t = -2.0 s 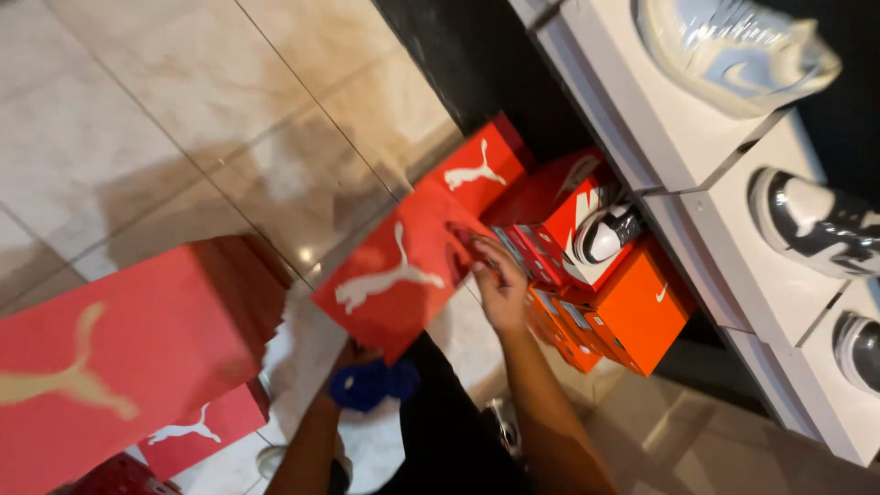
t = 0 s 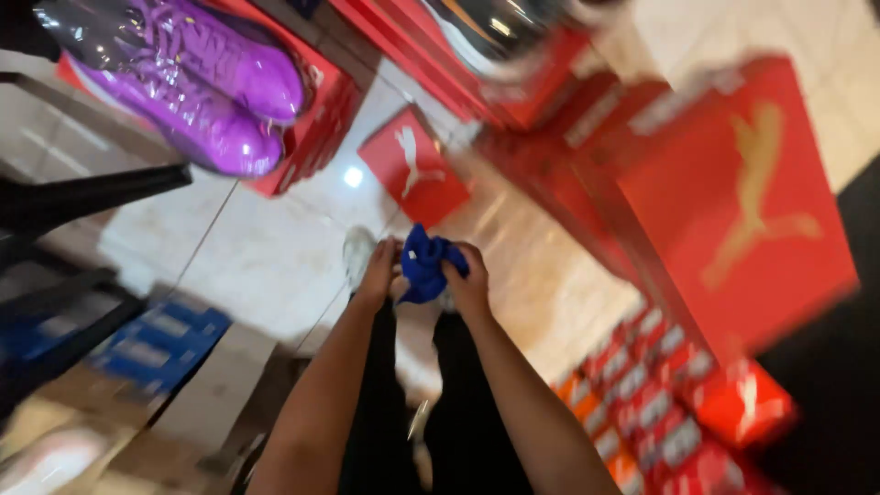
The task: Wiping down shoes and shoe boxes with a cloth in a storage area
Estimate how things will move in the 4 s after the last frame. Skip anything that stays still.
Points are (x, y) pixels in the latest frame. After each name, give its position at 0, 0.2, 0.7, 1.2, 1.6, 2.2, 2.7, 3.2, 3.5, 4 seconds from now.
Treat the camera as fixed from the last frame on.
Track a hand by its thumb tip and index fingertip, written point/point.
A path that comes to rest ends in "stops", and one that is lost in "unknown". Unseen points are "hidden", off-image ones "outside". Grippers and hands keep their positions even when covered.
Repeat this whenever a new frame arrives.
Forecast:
blue cloth: (428, 264) (427, 173) (413, 154) (392, 123) (436, 135) (418, 171) (457, 180) (439, 226) (478, 201) (375, 213)
red Puma shoe box: (414, 168) (414, 168) (395, 147) (407, 167) (405, 149) (399, 139) (407, 148) (415, 157) (429, 149) (422, 151)
left hand: (395, 234)/(406, 239) (380, 210)/(380, 207) (367, 135)/(365, 116) (366, 141)/(352, 131) (363, 130)/(364, 119) (367, 128)/(364, 117) (376, 128)/(372, 119) (378, 137)/(374, 127) (382, 150)/(379, 128) (395, 160)/(392, 137)
right hand: (445, 258)/(453, 242) (442, 190)/(450, 161) (398, 164)/(387, 147) (360, 129)/(360, 117) (431, 110)/(436, 107) (413, 179)/(406, 161) (464, 169)/(463, 167) (468, 194)/(464, 192) (491, 187)/(487, 184) (385, 198)/(385, 199)

